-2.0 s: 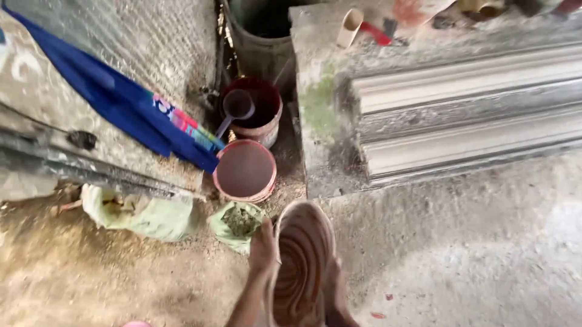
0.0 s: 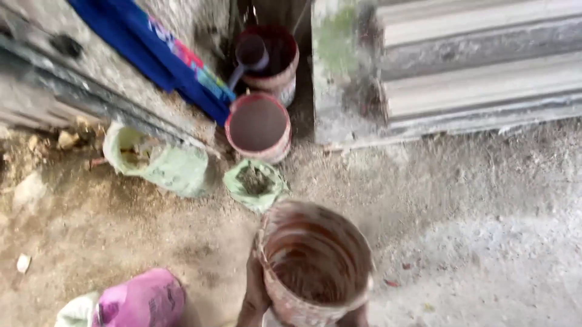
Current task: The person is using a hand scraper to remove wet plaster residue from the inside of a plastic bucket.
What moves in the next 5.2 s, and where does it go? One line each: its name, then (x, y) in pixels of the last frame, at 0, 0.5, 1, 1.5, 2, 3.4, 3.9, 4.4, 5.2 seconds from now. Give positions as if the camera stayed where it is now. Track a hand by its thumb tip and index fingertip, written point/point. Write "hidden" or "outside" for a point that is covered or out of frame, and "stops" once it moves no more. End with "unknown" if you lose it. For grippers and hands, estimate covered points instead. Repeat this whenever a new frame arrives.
plaster-stained orange plastic bucket: (315, 263) (243, 243) (212, 213) (232, 161) (322, 112) (330, 35) (337, 32) (345, 30) (345, 30)
left hand: (226, 229)/(235, 210) (198, 224)/(192, 213) (194, 183)/(198, 189) (160, 151)/(183, 143) (286, 94)/(284, 94) (297, 49)/(291, 50) unknown

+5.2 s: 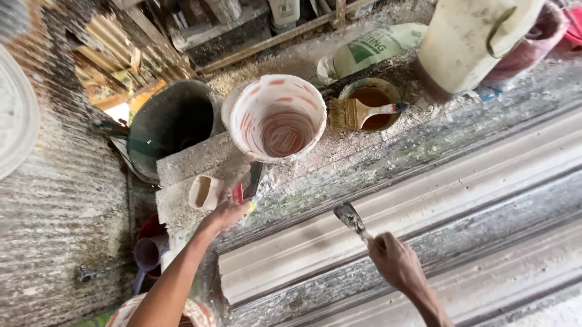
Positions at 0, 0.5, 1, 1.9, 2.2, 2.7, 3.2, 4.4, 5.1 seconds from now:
metal scraper with pale plaster-crusted handle: (358, 227) outside outside outside outside hidden hidden outside hidden
metal scraper with yellow-marked handle: (256, 197) (233, 280) outside outside outside outside outside outside outside
left hand: (248, 205)/(241, 219) outside outside outside outside outside outside outside outside
right hand: (368, 244)/(378, 249) outside outside outside outside outside outside outside outside

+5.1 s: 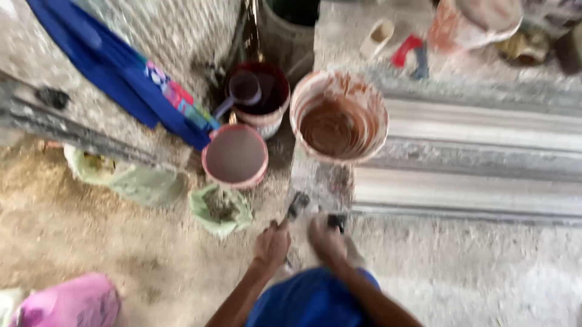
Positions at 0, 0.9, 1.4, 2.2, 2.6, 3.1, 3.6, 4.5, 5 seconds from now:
metal scraper with pale plaster-crusted handle: hidden (293, 216) (284, 194) (297, 193) (303, 198) (313, 207) (322, 217) (316, 216) (317, 205)
metal scraper with yellow-marked handle: (292, 213) (291, 218) (272, 237) (244, 247) (241, 249) (251, 227) (250, 221) (291, 213) (304, 208)
left hand: (287, 231)/(287, 224) (286, 240)/(285, 229) (275, 260)/(268, 248) (253, 267)/(243, 263) (250, 268)/(239, 263) (259, 248)/(250, 241) (258, 242)/(244, 235) (293, 229)/(276, 215) (308, 225)/(315, 223)
right hand: (323, 230)/(320, 220) (295, 228)/(301, 218) (285, 195)/(288, 211) (315, 208)/(305, 188) (293, 195)/(296, 198) (307, 216)/(307, 221) (321, 229)/(318, 218) (325, 230)/(322, 239) (325, 228)/(323, 236)

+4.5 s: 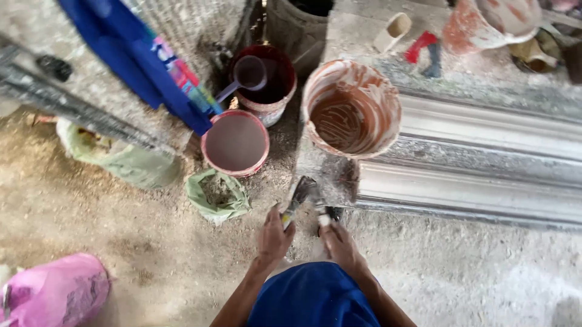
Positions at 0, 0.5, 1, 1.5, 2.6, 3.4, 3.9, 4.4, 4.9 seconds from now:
metal scraper with pale plaster-crusted handle: (320, 208) (321, 197) (314, 218) (301, 207) stops
metal scraper with yellow-marked handle: (294, 203) (308, 199) (334, 205) (318, 202) (304, 195) (321, 188) (320, 191) (322, 192) (316, 198)
left hand: (294, 219)/(278, 204) (311, 216)/(317, 215) (322, 220)/(315, 241) (302, 226)/(295, 227) (305, 219)/(299, 224) (304, 210)/(298, 219) (293, 207)/(293, 219) (292, 212)/(293, 223) (293, 210)/(299, 224)
right hand: (329, 223)/(325, 232) (327, 220)/(325, 228) (331, 199)/(324, 211) (313, 215)/(318, 212) (307, 211)/(312, 203) (325, 199)/(328, 188) (321, 205)/(323, 202) (320, 212)/(320, 203) (314, 209)/(316, 206)

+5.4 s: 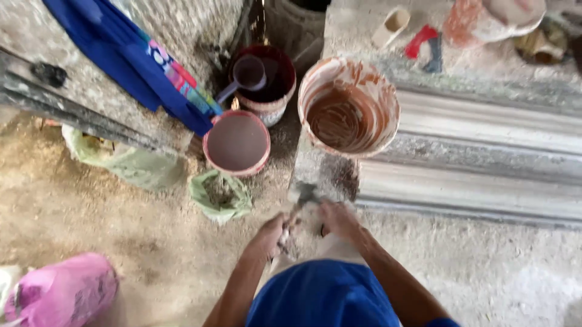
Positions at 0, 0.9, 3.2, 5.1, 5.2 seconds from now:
plaster-stained orange plastic bucket: (348, 108) (348, 108) (348, 108) (316, 175) (312, 177)
metal scraper with yellow-marked handle: (311, 197) (346, 193) (455, 191) (280, 215) (282, 221)
left hand: (288, 209)/(292, 227) (288, 214)/(288, 225) (355, 157)/(363, 162) (291, 198)/(270, 177) (287, 195)/(267, 178)
right hand: (313, 212)/(316, 209) (339, 206)/(344, 200) (452, 202)/(440, 194) (297, 232)/(295, 234) (293, 230)/(287, 236)

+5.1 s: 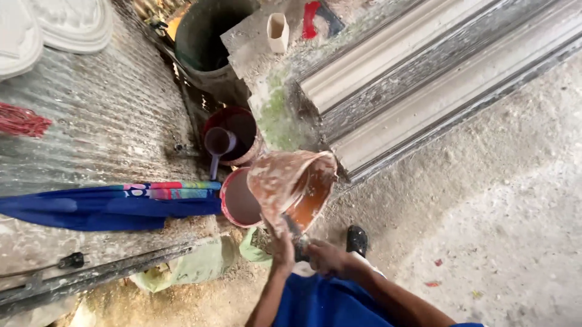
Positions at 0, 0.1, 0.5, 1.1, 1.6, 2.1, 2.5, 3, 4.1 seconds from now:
plaster-stained orange plastic bucket: (291, 189) (291, 192) (298, 192) (296, 196) (297, 195) (300, 189) (302, 190) (303, 189) (294, 198)
metal scraper with yellow-marked handle: (298, 236) (301, 240) (307, 236) (316, 231) (322, 194) (304, 223) (310, 206) (317, 185) hidden
left hand: (282, 222)/(261, 216) (278, 222)/(262, 217) (291, 224)/(291, 231) (285, 227)/(266, 226) (289, 225)/(260, 216) (292, 213)/(264, 203) (293, 210)/(264, 199) (296, 207)/(265, 197) (278, 217)/(251, 202)
right hand: (321, 240)/(322, 242) (314, 242)/(313, 249) (327, 241)/(321, 239) (329, 250)/(319, 248) (330, 204)/(326, 186) (309, 229)/(306, 229) (332, 233)/(323, 225) (327, 203)/(329, 184) (314, 198)/(308, 180)

